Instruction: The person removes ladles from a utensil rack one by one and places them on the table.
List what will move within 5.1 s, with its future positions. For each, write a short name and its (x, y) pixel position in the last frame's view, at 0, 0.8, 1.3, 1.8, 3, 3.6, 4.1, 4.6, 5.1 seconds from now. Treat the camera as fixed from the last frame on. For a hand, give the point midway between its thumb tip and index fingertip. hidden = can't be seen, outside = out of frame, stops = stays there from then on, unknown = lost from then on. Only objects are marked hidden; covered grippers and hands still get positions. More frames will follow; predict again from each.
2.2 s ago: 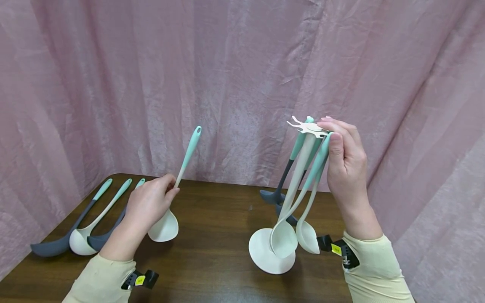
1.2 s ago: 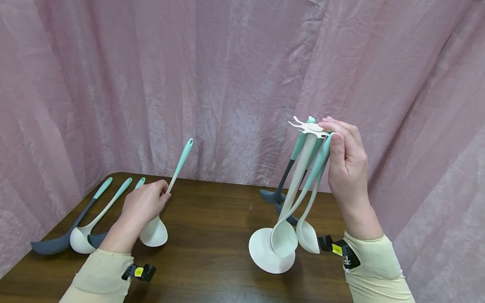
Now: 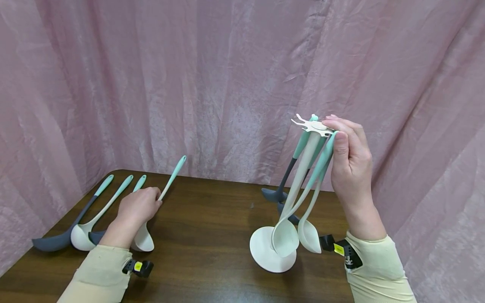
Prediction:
white ladle with mint handle: (160, 199) (152, 202) (150, 204) (148, 205) (146, 207) (146, 207) (143, 213) stops
left hand: (158, 202) (150, 203) (147, 205) (145, 208) (141, 211) (141, 210) (143, 206) (146, 199) (151, 191)

